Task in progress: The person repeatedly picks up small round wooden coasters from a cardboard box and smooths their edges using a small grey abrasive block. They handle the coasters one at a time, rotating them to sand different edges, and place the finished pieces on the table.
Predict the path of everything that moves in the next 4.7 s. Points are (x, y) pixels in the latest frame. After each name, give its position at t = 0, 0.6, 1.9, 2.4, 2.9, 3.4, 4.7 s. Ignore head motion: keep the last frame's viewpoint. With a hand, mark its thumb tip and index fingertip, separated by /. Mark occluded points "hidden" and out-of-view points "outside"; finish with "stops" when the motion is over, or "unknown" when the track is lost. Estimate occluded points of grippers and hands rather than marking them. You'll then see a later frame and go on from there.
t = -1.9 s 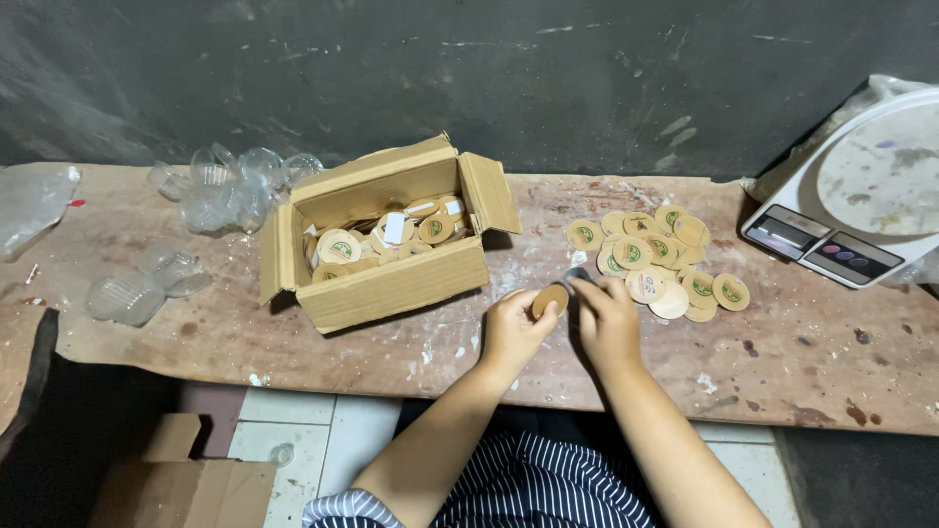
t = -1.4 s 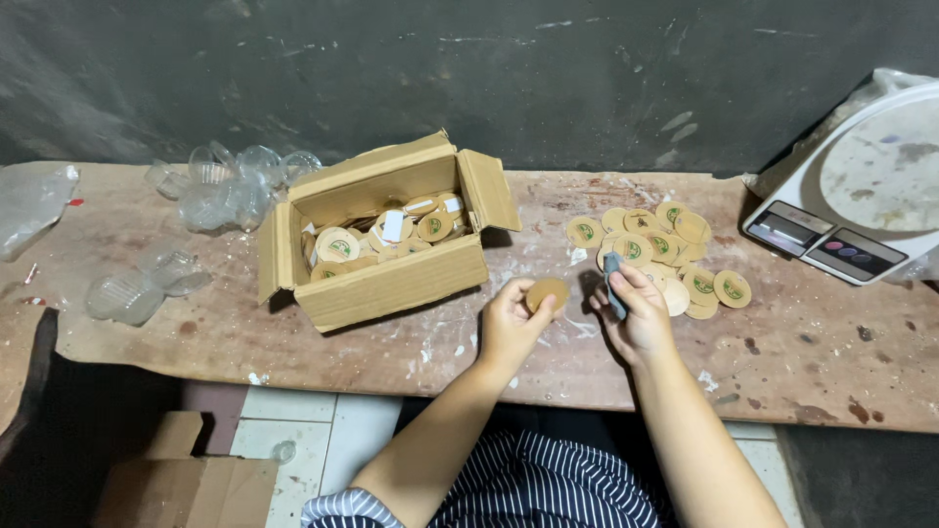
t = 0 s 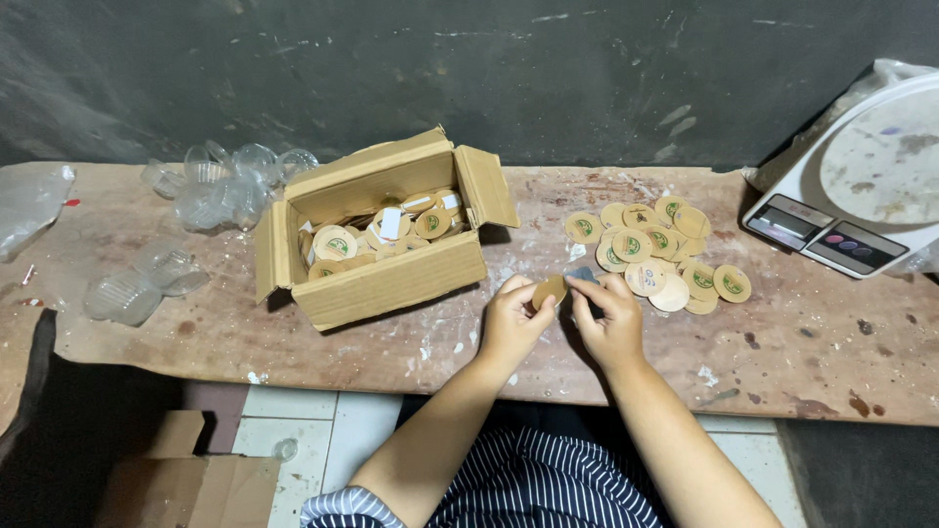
small grey abrasive block: (581, 277) (570, 281) (576, 277) (559, 285) (567, 278) (586, 270) (561, 284)
round wooden coaster with plain face: (549, 292) (549, 299) (550, 296) (547, 298) (545, 296) (536, 283) (527, 275)
left hand: (551, 299)/(550, 301) (551, 305)/(551, 306) (549, 303)/(553, 295) (549, 306)/(547, 311) (548, 300)/(540, 312) (540, 287)/(541, 287) (531, 280)/(534, 274)
right hand: (576, 290)/(569, 279) (571, 297)/(561, 285) (577, 293)/(567, 281) (563, 304)/(552, 289) (570, 295)/(560, 280) (582, 283)/(574, 273) (561, 304)/(549, 290)

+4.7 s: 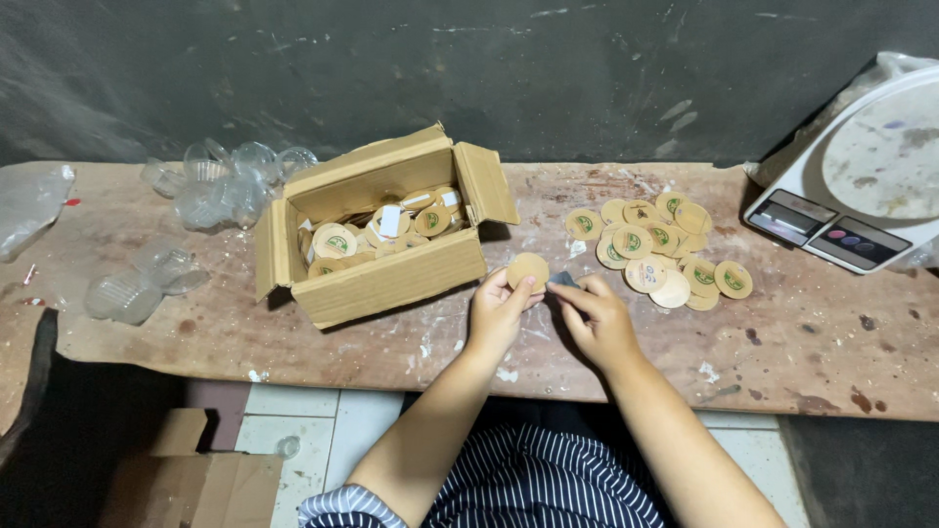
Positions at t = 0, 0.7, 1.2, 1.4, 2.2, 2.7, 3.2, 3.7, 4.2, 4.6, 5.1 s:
small grey abrasive block: (562, 282) (556, 285) (563, 279) (550, 290) (583, 271) (591, 265) (662, 250) (620, 264) (562, 317) (692, 288) (684, 309)
round wooden coaster with plain face: (528, 273) (527, 273) (534, 276) (529, 274) (538, 282) (546, 286) (622, 244) (701, 236) stops
left hand: (532, 277)/(535, 272) (534, 277)/(535, 271) (540, 280)/(540, 273) (535, 277)/(534, 268) (543, 288)/(536, 269) (549, 290)/(552, 276) (474, 269)/(513, 250) (454, 285)/(485, 273) (490, 291)/(536, 274) (431, 302)/(442, 283) (322, 254)/(334, 231)
right hand: (562, 301)/(551, 288) (562, 304)/(550, 292) (567, 299)/(552, 283) (557, 311)/(545, 299) (582, 291)/(570, 271) (580, 287)/(577, 267) (645, 245)/(644, 244) (619, 280)/(613, 260) (575, 337)/(574, 301) (677, 292)/(697, 268) (675, 315)/(687, 297)

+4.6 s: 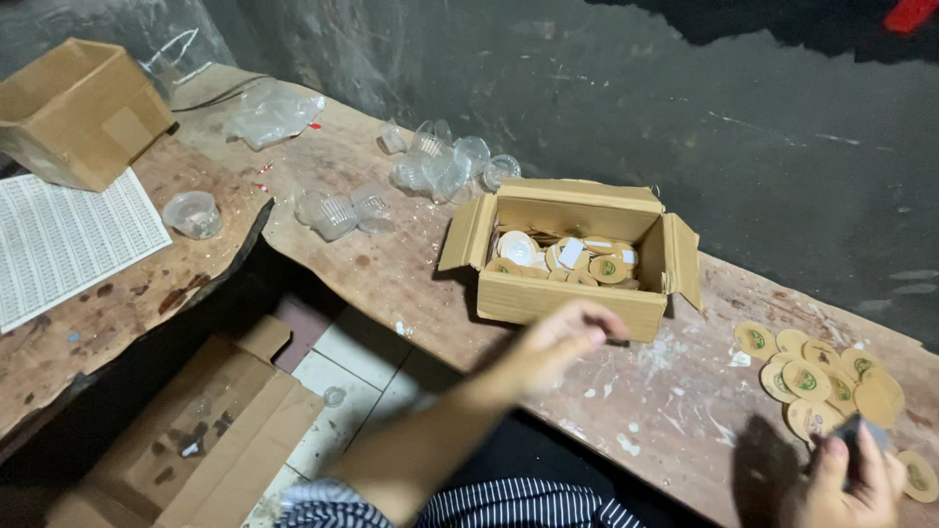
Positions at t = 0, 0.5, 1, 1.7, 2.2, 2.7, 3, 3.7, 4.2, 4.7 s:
small grey abrasive block: (851, 444) (819, 462) (823, 461) (777, 417) (737, 402) stops
round wooden coaster with green logo: (516, 248) (516, 248) (519, 245) (668, 364) (683, 383) (656, 388) (659, 388) (655, 392) (648, 380) (656, 392)
left hand: (602, 337)/(616, 324) (490, 252)/(505, 237) (515, 253)/(514, 228) (652, 364)/(662, 347) (683, 386)/(679, 366) (656, 381)/(677, 374) (652, 377)/(676, 372) (656, 384)/(672, 381) (639, 367)/(660, 358) (656, 383)/(673, 374)
right hand: (830, 441)/(864, 426) (806, 462)/(828, 451) (814, 461)/(836, 448) (758, 426)/(766, 408) (722, 415)/(723, 396) stops

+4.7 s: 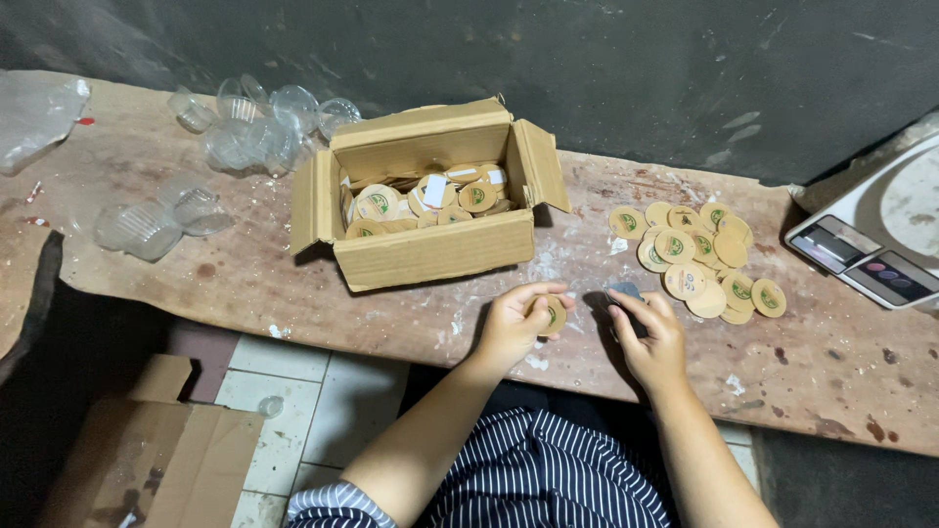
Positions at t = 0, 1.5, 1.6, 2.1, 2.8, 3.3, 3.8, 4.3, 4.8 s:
round wooden coaster with green logo: (547, 314) (550, 313) (558, 301) (575, 286) (582, 286) (599, 286) (598, 288) (597, 290) (588, 294)
left hand: (551, 301)/(563, 287) (560, 303)/(565, 280) (560, 289)/(570, 265) (575, 273)/(592, 259) (582, 278)/(596, 251) (596, 298)/(614, 259) (598, 296)/(619, 266) (594, 301)/(614, 276) (591, 291)/(609, 266)

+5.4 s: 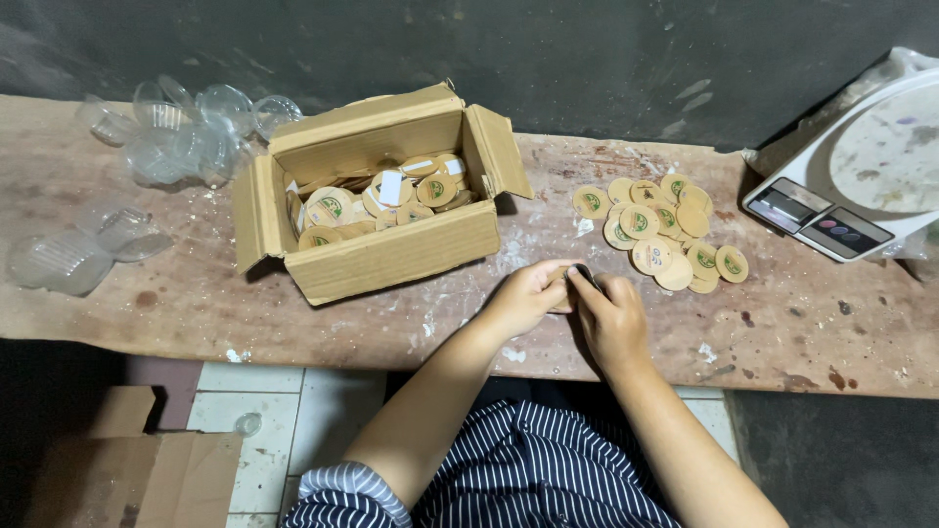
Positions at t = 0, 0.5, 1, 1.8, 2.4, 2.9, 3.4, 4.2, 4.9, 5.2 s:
small grey abrasive block: (582, 274) (609, 271) (600, 273) stops
left hand: (565, 284)/(581, 260) (557, 280)/(580, 259) (557, 277)/(576, 260) (552, 258)/(569, 259) (566, 270)/(563, 254) (571, 280)/(572, 267) (560, 266)/(562, 250) (573, 283)/(576, 267) (571, 280)/(574, 264) (567, 279)/(560, 254)
right hand: (581, 290)/(571, 275) (606, 286)/(599, 267) (598, 289)/(590, 272) stops

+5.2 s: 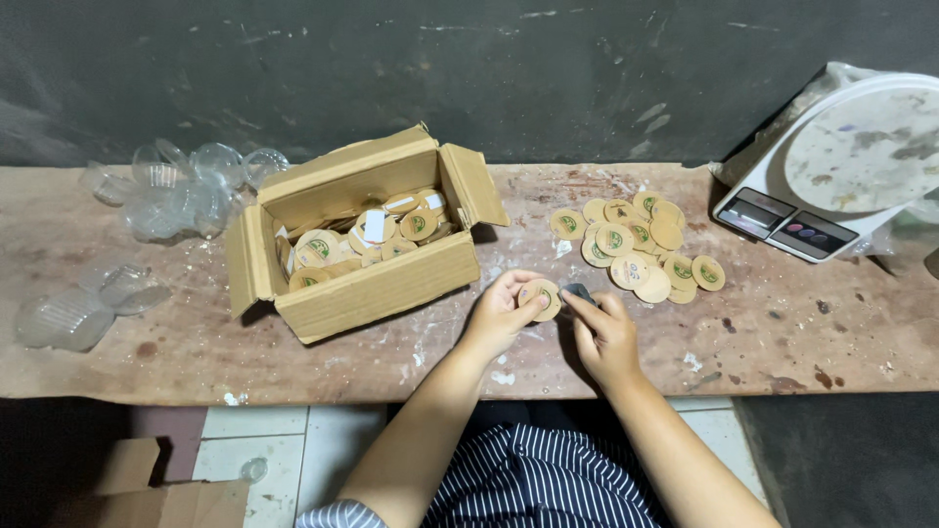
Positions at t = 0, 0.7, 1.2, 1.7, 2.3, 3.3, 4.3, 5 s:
round wooden coaster with green logo: (538, 299) (543, 299) (543, 302) (541, 297) (538, 292) (536, 299) (538, 306) (555, 336)
left hand: (547, 299)/(539, 275) (548, 297)/(540, 277) (548, 298)/(546, 275) (547, 296)/(541, 268) (542, 289)/(539, 268) (545, 290)/(527, 265) (552, 299)/(532, 284) (534, 313)/(536, 269)

